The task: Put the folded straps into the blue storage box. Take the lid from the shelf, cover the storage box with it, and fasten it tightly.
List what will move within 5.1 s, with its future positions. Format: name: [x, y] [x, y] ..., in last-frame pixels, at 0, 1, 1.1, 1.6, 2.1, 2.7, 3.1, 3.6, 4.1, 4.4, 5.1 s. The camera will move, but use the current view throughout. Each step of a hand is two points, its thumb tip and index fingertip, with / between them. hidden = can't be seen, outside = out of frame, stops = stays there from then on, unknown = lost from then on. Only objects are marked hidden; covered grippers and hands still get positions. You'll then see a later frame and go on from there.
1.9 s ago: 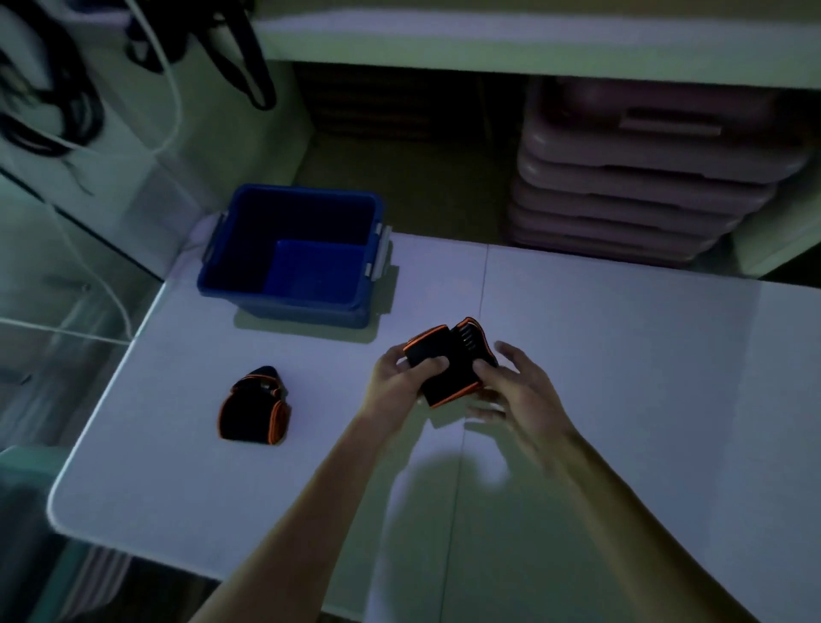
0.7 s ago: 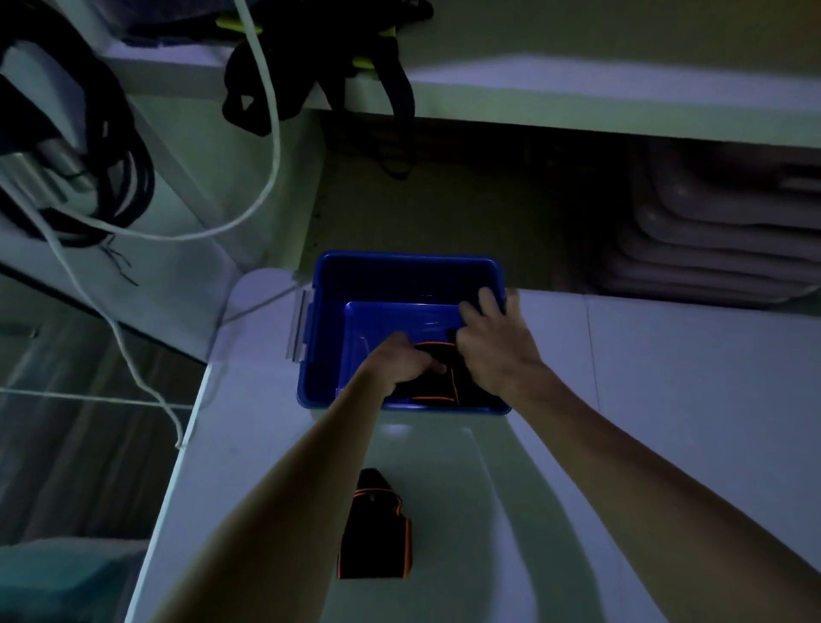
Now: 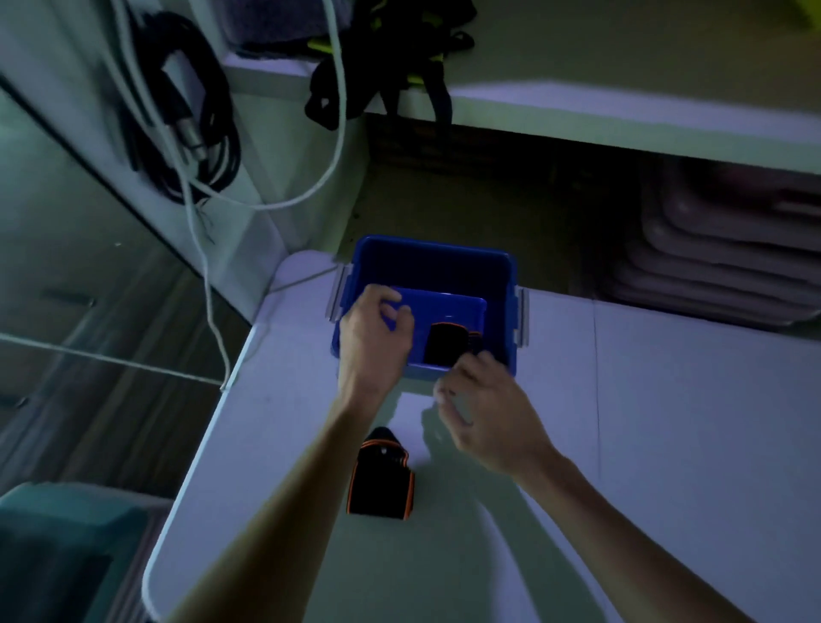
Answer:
folded black strap with orange trim: [381, 477] [419, 377] [422, 333] [406, 336] [413, 339] hidden hidden hidden hidden hidden hidden
left hand: [400, 307]/[396, 299] [405, 380]/[399, 375] [407, 328]/[394, 326] [401, 323]/[399, 329] [400, 331]/[391, 331] outside/[769, 32] unknown
right hand: [445, 394]/[447, 395] [419, 394]/[437, 338] [418, 346]/[439, 302] [412, 338]/[405, 341] [421, 335]/[415, 334] outside unknown

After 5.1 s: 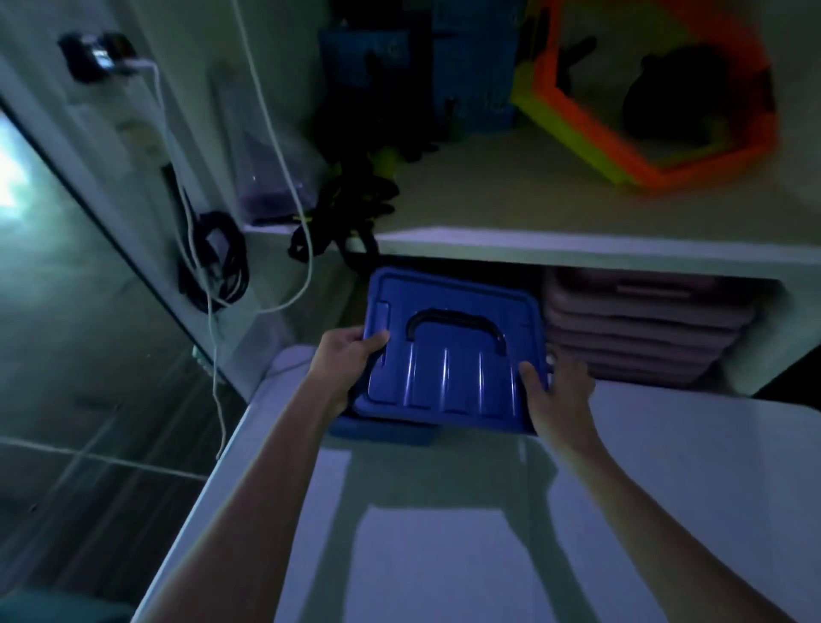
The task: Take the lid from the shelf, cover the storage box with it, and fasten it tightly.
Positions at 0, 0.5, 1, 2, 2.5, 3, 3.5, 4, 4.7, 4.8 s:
blue storage box: [385, 429] [385, 429] [385, 429] [385, 429] [385, 429] [385, 429] [385, 429] [385, 429] [489, 420] [508, 421]
blue lid with black handle: [452, 349] [371, 373] [373, 371] [374, 371] [375, 374] [373, 372] [368, 372] [371, 372] [487, 378] [511, 377]
left hand: [387, 340]/[390, 351] [320, 364]/[319, 377] [313, 363]/[314, 375] [413, 381]/[413, 348] [414, 382]/[414, 349] [305, 357]/[307, 364] [318, 372]/[326, 379] [331, 367]/[319, 377] [426, 372]/[423, 383] [448, 373]/[448, 381]
right hand: [523, 364]/[533, 350] [443, 386]/[437, 383] [438, 385]/[439, 379] [449, 373]/[433, 379] [434, 369]/[437, 378] [348, 377]/[357, 350] [334, 380]/[343, 351] [343, 374]/[349, 348] [557, 403]/[556, 394] [582, 404]/[579, 390]

